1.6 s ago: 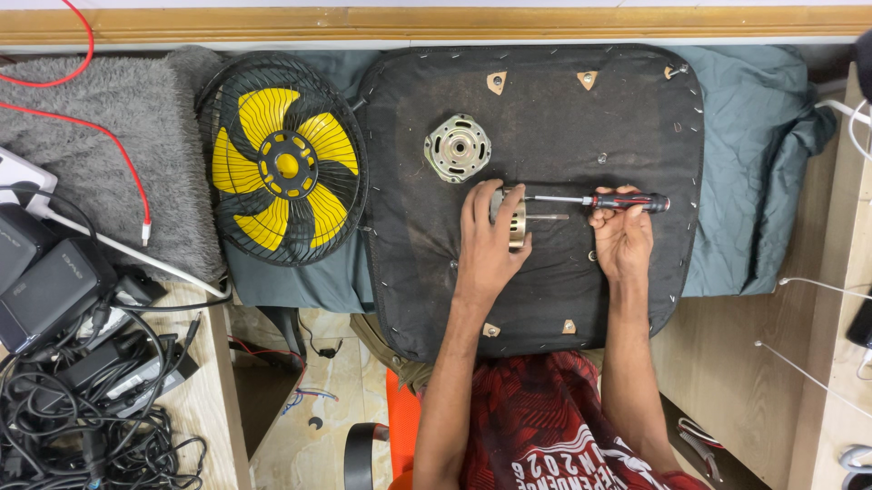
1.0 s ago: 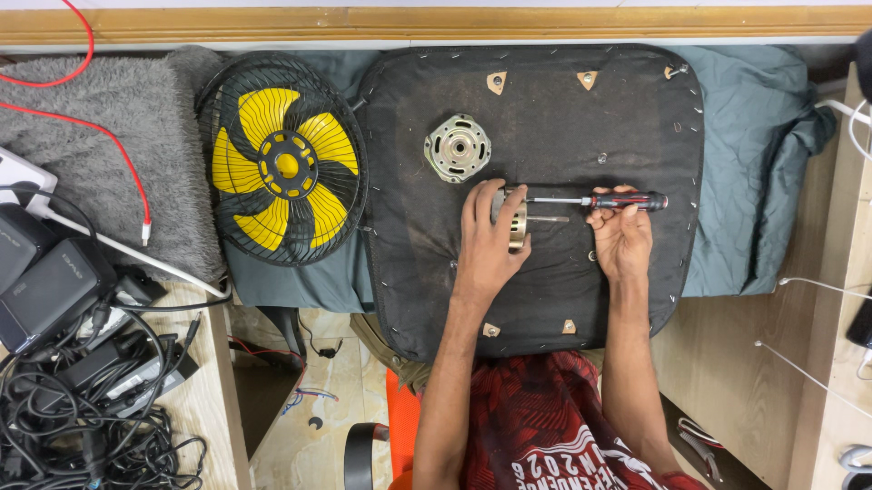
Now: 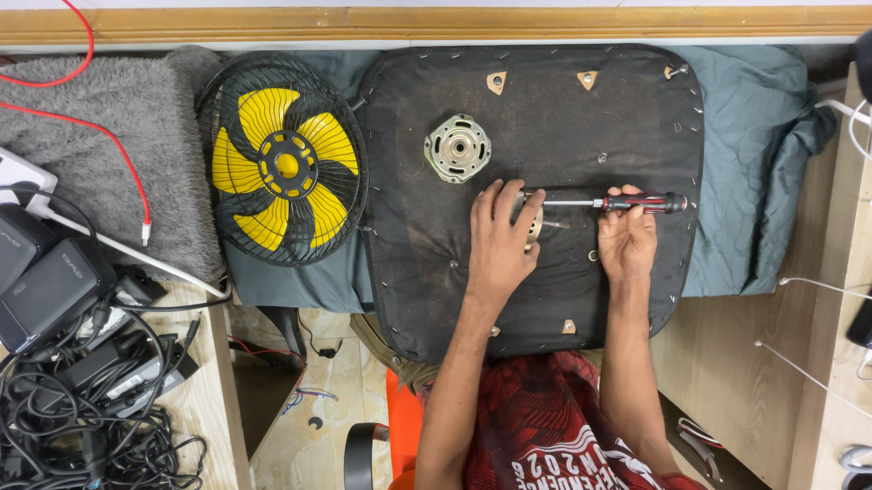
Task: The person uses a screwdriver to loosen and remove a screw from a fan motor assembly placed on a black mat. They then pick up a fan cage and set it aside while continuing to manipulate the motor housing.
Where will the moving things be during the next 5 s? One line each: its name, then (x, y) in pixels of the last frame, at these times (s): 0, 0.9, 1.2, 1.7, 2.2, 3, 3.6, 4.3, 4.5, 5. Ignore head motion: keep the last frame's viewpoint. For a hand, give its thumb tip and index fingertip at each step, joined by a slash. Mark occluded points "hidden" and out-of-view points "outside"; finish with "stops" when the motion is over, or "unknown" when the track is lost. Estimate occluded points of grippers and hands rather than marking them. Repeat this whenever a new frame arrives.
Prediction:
left hand: (532, 245)/(540, 194) (521, 238)/(522, 191) (521, 237)/(521, 191) (530, 244)/(536, 195) stops

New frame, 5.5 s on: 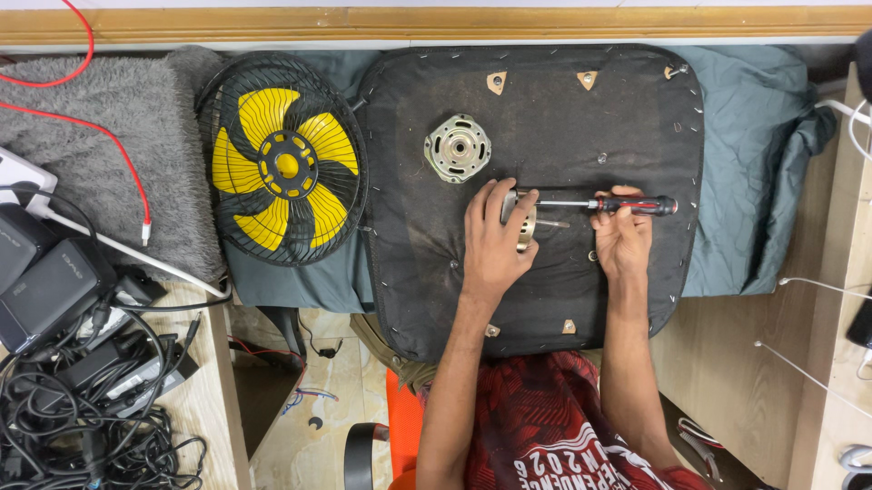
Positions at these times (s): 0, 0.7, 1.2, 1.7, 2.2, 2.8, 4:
red and black screwdriver: (614, 204) (600, 207) (556, 154) (556, 154) (556, 154) (556, 154) (633, 218)
metal fan motor with shaft: (518, 220) (503, 218) (494, 216) (494, 216) (494, 216) (494, 216) (504, 219)
left hand: (530, 240)/(534, 195) (530, 240)/(507, 189) (572, 226)/(563, 189) (567, 165)/(562, 131) (528, 154)/(521, 123) (520, 261)/(481, 190) (525, 254)/(486, 192)
right hand: (627, 207)/(619, 191) (597, 196)/(608, 181) (523, 374)/(516, 340) (468, 389)/(481, 316) (475, 378)/(485, 328) (568, 202)/(576, 166) (642, 222)/(643, 204)

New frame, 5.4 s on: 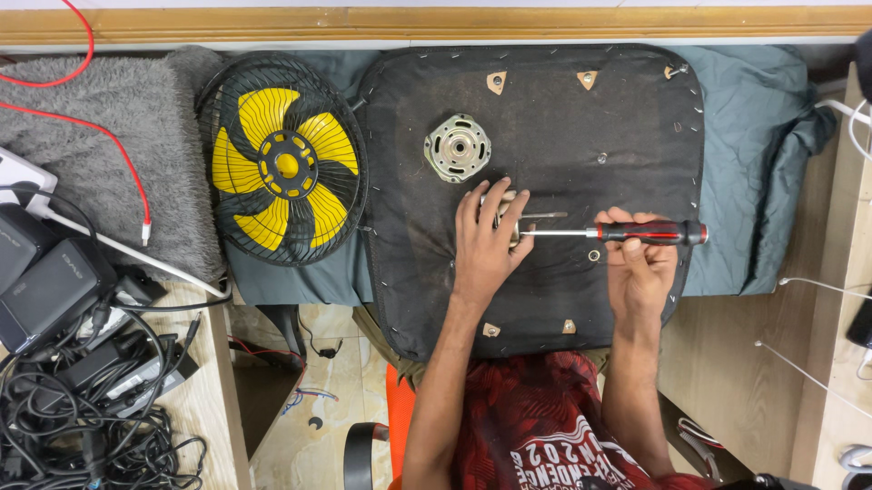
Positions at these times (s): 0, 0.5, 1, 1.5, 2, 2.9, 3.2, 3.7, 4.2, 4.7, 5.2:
red and black screwdriver: (627, 231) (623, 212) (620, 222) (630, 208) (629, 209) (631, 205) (630, 210) (624, 215) (615, 222) stops
metal fan motor with shaft: (504, 218) (503, 215) (503, 216) (512, 198) stops
black wire fan cage: (286, 163) (286, 163) (286, 163) (286, 163) (286, 163) (286, 163) (286, 163) (286, 163) (286, 163) (294, 175) (326, 195)
left hand: (530, 228)/(524, 193) (524, 235)/(523, 192) (528, 234)/(524, 190) (538, 224)/(534, 175) (540, 222)/(535, 172) (536, 220)/(534, 178) (535, 221)/(535, 180) (541, 226)/(537, 175) (337, 236)/(365, 202) (355, 227)/(370, 208) (402, 247)/(415, 225)
right hand: (631, 237)/(640, 211) (626, 211)/(641, 185) (620, 221)/(631, 205) (632, 207)/(638, 189) (633, 206)/(644, 184) (625, 218)/(648, 187) (627, 224)/(647, 196) (631, 219)/(639, 199) (617, 207)/(614, 203) stops

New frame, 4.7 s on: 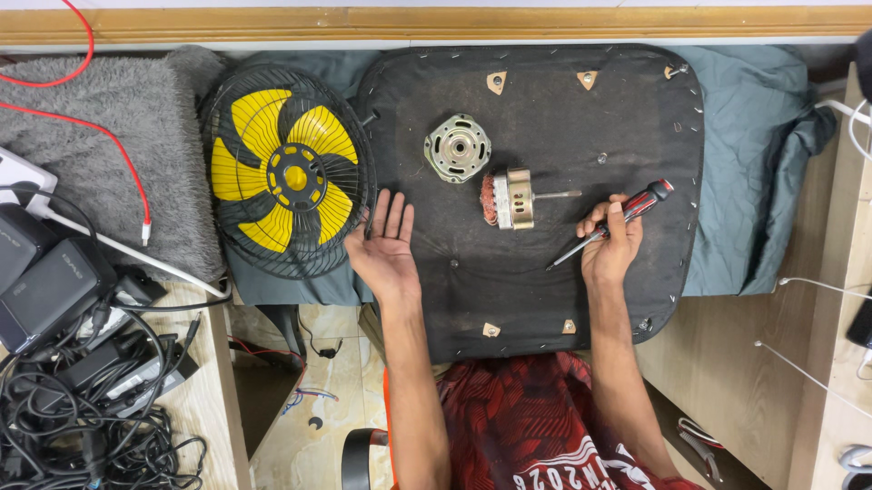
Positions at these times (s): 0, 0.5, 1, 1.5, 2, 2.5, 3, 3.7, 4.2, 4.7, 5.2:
red and black screwdriver: (617, 219) (617, 220) (651, 246) (708, 257) (732, 264) (740, 261) (754, 253) (804, 221) (786, 90) (775, 77) (780, 56)
black wire fan cage: (294, 174) (326, 194) (599, 139) (687, 158) (683, 179) (664, 199) (664, 205) stops
left hand: (355, 226)/(370, 207) (402, 247)/(415, 224) (554, 269)/(558, 237) (604, 277)/(587, 251) (558, 239)/(554, 209) (526, 233)/(541, 198) (560, 242)/(569, 213) (590, 270)/(584, 218) stops
right hand: (617, 205)/(615, 199) (613, 208)/(615, 201) (692, 246)/(649, 209) (713, 232)/(707, 219) (737, 237)/(725, 233) (731, 240)/(723, 240) (757, 233)/(742, 245) (817, 222)/(817, 213) (783, 89)/(800, 79) (766, 80)/(785, 67) (769, 66)/(808, 41)

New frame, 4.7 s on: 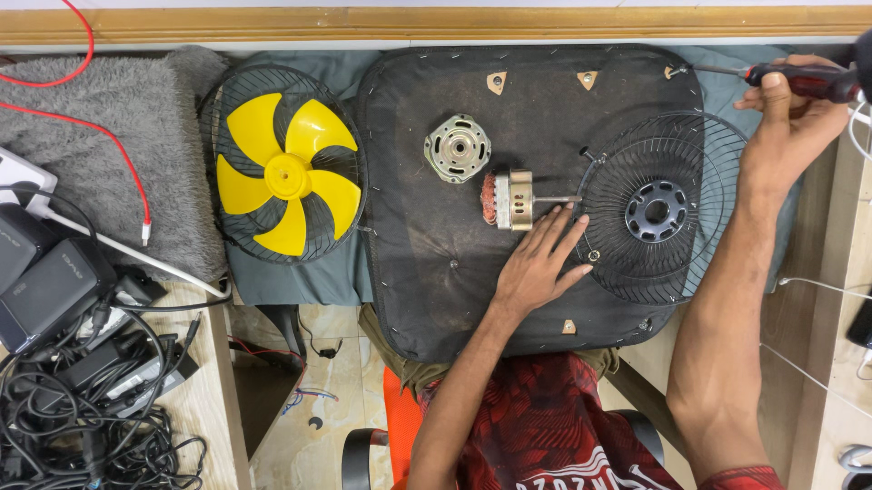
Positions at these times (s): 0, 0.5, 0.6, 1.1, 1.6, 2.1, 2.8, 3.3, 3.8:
red and black screwdriver: (779, 78) (785, 57) (788, 54) (784, 51) (778, 77) (778, 82) (786, 66) (786, 68) (779, 76)
left hand: (592, 271)/(584, 216) (593, 272)/(586, 218) (593, 272)/(585, 218) (593, 272)/(584, 218) (585, 270)/(581, 230) (544, 224)/(524, 178) (539, 229)/(497, 180) stops
right hand: (770, 81)/(789, 68) (773, 67)/(813, 42) (773, 60)/(812, 37) (768, 74)/(807, 39) (747, 88)/(790, 61) (749, 92)/(792, 64) (780, 79)/(809, 53) (770, 76)/(817, 47) (750, 88)/(785, 60)

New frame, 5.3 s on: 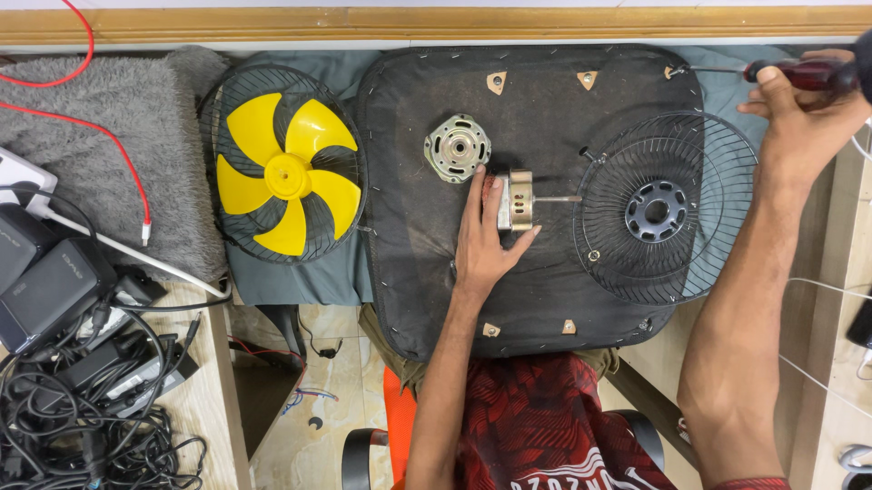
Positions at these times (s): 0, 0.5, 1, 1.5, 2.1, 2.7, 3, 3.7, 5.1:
red and black screwdriver: (779, 73) (769, 128) (637, 222) (629, 227) (626, 228) (628, 227) stops
right hand: (764, 82)/(804, 54) (795, 122)/(802, 118) (675, 222)/(665, 210) (662, 226)/(655, 215) (634, 229)/(642, 216) (636, 236)/(648, 214) (634, 226)/(647, 204) (633, 227)/(646, 210) (624, 227)/(644, 206)

